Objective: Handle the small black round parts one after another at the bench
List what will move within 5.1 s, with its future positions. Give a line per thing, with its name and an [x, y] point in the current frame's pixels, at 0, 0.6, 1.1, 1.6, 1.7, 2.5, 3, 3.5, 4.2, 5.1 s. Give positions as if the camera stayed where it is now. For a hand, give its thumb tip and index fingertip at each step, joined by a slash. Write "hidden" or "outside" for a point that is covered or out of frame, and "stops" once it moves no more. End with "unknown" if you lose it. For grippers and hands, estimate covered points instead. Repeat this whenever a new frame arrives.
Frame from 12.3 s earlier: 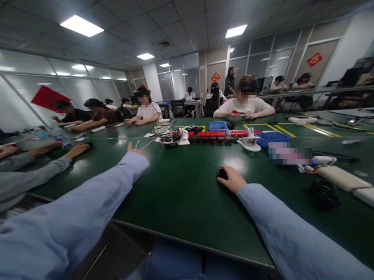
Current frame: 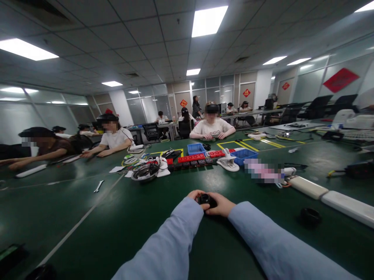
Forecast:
right hand: [208, 212]/[202, 197] [210, 217]/[204, 206] [205, 210]/[205, 199] [208, 215]/[205, 205] [208, 214]/[205, 205] [208, 215]/[203, 207] [205, 212]/[207, 204] [208, 217]/[203, 207] [205, 209]/[208, 203] [206, 214]/[207, 205]

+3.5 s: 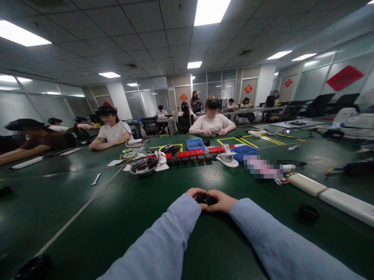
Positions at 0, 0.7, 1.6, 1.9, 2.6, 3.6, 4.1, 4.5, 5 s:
right hand: [207, 211]/[201, 202] [204, 204]/[206, 198] [204, 208]/[206, 200] [202, 207]/[202, 194] [208, 210]/[204, 203] unknown

